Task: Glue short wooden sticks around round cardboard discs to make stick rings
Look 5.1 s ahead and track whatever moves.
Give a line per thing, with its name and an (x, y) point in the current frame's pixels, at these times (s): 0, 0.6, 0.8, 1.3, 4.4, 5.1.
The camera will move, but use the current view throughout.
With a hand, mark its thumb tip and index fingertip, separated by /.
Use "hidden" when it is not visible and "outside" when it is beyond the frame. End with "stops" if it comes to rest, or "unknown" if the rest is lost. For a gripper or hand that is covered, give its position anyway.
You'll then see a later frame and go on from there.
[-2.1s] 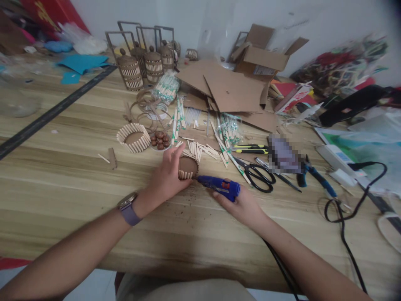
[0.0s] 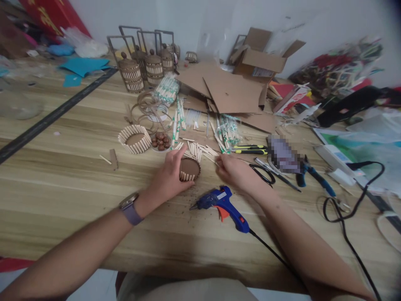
blue hot glue gun: (222, 201) (222, 201) (222, 201) (222, 201) (222, 201) (248, 177)
short wooden stick: (217, 163) (198, 178) (198, 178) (197, 177) hidden hidden
right hand: (221, 166)/(218, 166) (201, 180)/(198, 181) (200, 179)/(198, 181) (198, 178)/(198, 182) (233, 236)/(228, 222) (234, 186)/(232, 190)

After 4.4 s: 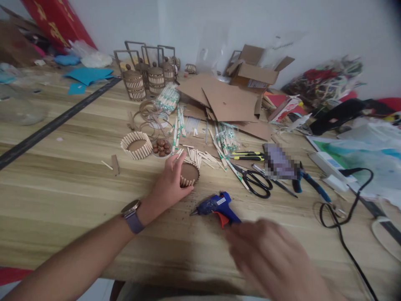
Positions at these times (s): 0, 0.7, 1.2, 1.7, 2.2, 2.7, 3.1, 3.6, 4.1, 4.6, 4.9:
blue hot glue gun: (221, 206) (247, 183) (229, 194) (225, 195) (223, 197) (223, 197) (223, 197) (222, 197) (233, 189) (222, 210) (222, 210)
right hand: (234, 243)/(228, 229) (234, 192)/(231, 196) (218, 200)/(217, 201) (216, 200)/(215, 202) (214, 201)/(212, 200) (213, 201)/(212, 201) (213, 201)/(214, 204) (213, 201)/(216, 204) (221, 193)/(223, 196) (220, 201)/(223, 199) (214, 167)/(210, 167)

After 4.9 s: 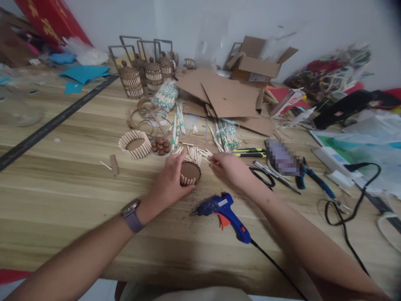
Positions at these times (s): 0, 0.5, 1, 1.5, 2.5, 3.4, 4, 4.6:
blue hot glue gun: (223, 208) (223, 208) (223, 208) (223, 208) (223, 208) (243, 187) (230, 189) (225, 191)
short wooden stick: (209, 161) (208, 168) (199, 181) (197, 181) hidden hidden hidden hidden
right hand: (214, 165)/(211, 165) (213, 170)/(208, 169) (202, 182)/(201, 184) (199, 183)/(203, 185) (213, 183)/(219, 187) (238, 200)/(239, 198) (220, 196)/(218, 198) (216, 198)/(213, 197)

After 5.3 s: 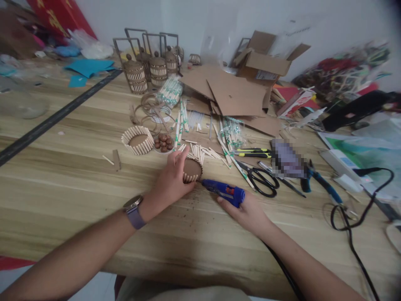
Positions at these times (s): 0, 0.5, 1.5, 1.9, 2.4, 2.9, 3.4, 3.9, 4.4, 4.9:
blue hot glue gun: (226, 191) (226, 191) (229, 205) stops
short wooden stick: hidden hidden hidden (221, 159) (220, 163) (201, 177) (199, 178) (199, 178) hidden hidden
right hand: (217, 197)/(213, 193) (217, 197)/(213, 194) (230, 178)/(234, 181) (227, 165)/(220, 160) (222, 169)/(221, 173) (202, 180)/(199, 183) (200, 178)/(197, 181) (199, 178)/(196, 179) (202, 176)/(199, 169) (232, 215)/(238, 214)

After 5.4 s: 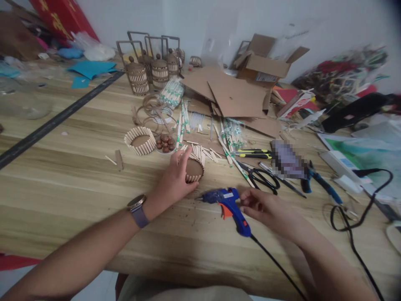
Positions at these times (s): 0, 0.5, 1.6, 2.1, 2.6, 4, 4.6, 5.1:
blue hot glue gun: (227, 201) (230, 200) (230, 189) (228, 190) (229, 190) (230, 203) stops
short wooden stick: hidden hidden hidden hidden hidden hidden (214, 152) (219, 164)
right hand: (239, 208)/(245, 207) (236, 215)/(244, 213) (222, 195)/(220, 196) (219, 194)/(218, 196) (219, 194)/(218, 196) (226, 191)/(231, 193) (220, 156)/(215, 154) (222, 163)/(221, 165)

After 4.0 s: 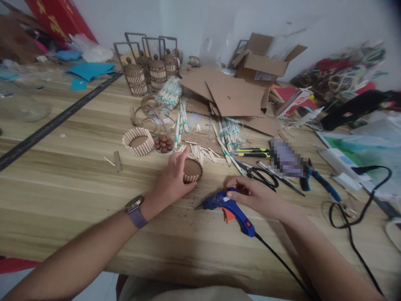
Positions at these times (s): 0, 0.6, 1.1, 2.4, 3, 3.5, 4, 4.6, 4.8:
blue hot glue gun: (227, 202) (228, 202) (228, 202) (228, 202) (228, 202) (228, 202) (228, 202) (231, 198) (251, 179)
short wooden stick: hidden (212, 152) (218, 163) (200, 178) (199, 178) hidden hidden hidden hidden
right hand: (224, 191)/(230, 192) (219, 155)/(214, 153) (221, 162)/(220, 165) (199, 178)/(197, 180) (200, 178)/(197, 177) unknown

